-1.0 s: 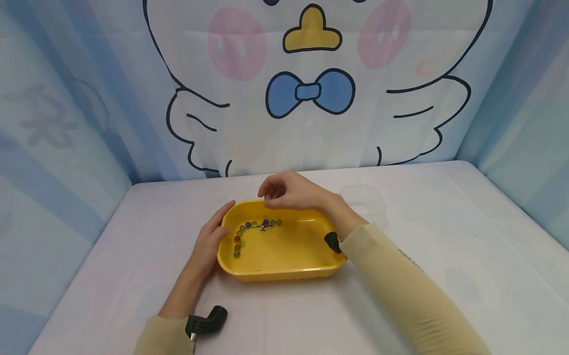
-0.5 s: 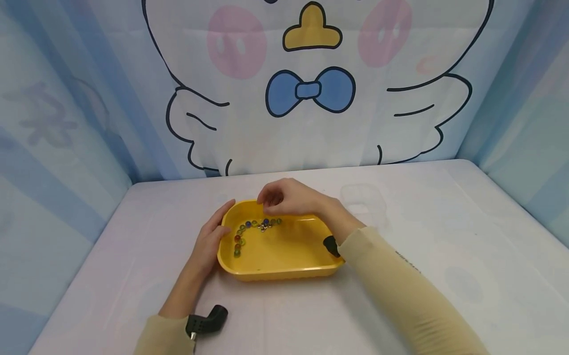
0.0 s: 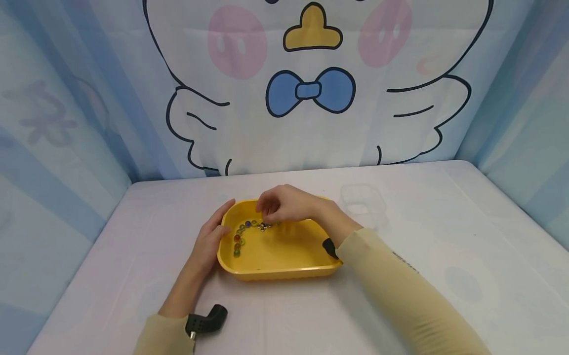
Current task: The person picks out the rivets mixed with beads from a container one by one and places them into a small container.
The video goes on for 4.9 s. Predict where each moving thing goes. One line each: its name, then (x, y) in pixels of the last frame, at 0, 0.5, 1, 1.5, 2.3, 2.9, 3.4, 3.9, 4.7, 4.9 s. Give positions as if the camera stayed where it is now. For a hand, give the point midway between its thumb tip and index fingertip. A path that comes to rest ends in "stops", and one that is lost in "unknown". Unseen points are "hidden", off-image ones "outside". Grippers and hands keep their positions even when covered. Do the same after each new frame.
small silver rivet: (263, 228) (263, 228) (263, 232) (264, 236) (264, 238) (264, 239) (262, 236) (260, 228) (265, 207) (268, 203)
right hand: (264, 217) (263, 226) (264, 230) (265, 234) (263, 238) (265, 239) (264, 236) (263, 229) (267, 209) (271, 204)

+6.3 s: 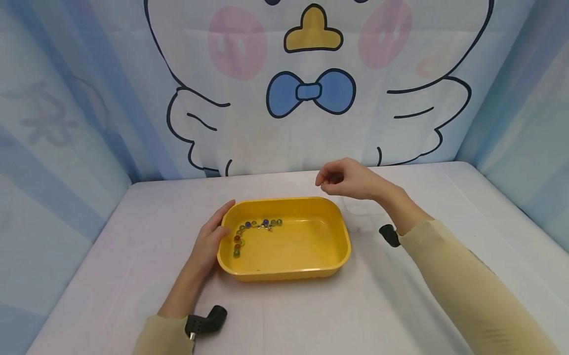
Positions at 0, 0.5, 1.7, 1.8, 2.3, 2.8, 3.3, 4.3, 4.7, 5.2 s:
small silver rivet: (321, 186) (338, 188) (349, 207) stops
right hand: (323, 188) (339, 190) (347, 195) (344, 194) (332, 188) (317, 186) (306, 183) (280, 185) (272, 195) (266, 207)

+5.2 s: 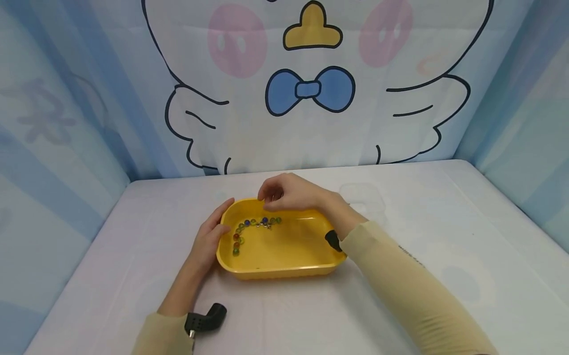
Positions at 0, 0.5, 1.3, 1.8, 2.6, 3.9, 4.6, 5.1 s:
small silver rivet: (269, 226) (269, 226) hidden hidden hidden hidden (264, 214) (272, 201)
right hand: (265, 205) (263, 215) (266, 225) (269, 229) (269, 233) (267, 231) (266, 216) (274, 203)

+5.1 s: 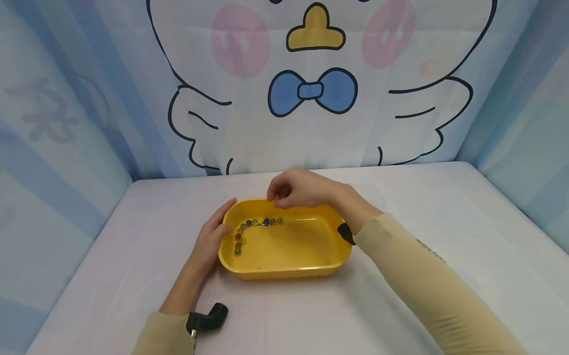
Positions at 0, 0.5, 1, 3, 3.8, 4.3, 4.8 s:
small silver rivet: (274, 202) (292, 192) (314, 187) (350, 189) hidden hidden hidden
right hand: (276, 204) (294, 195) (315, 189) (350, 192) (346, 186) (337, 183) (325, 180)

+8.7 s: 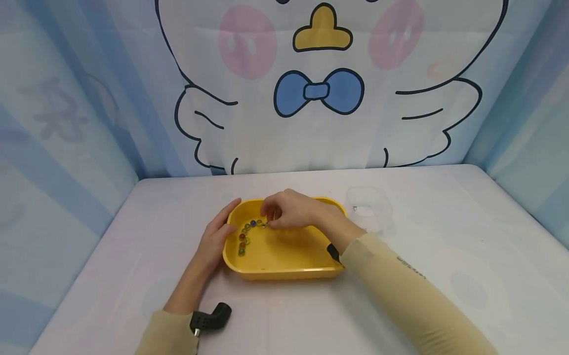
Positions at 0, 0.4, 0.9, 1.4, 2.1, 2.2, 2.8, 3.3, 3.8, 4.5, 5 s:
right hand: (268, 222) (270, 225) (270, 229) (269, 230) (267, 234) (267, 235) (267, 241) (269, 242) (271, 240) (269, 233) (268, 226)

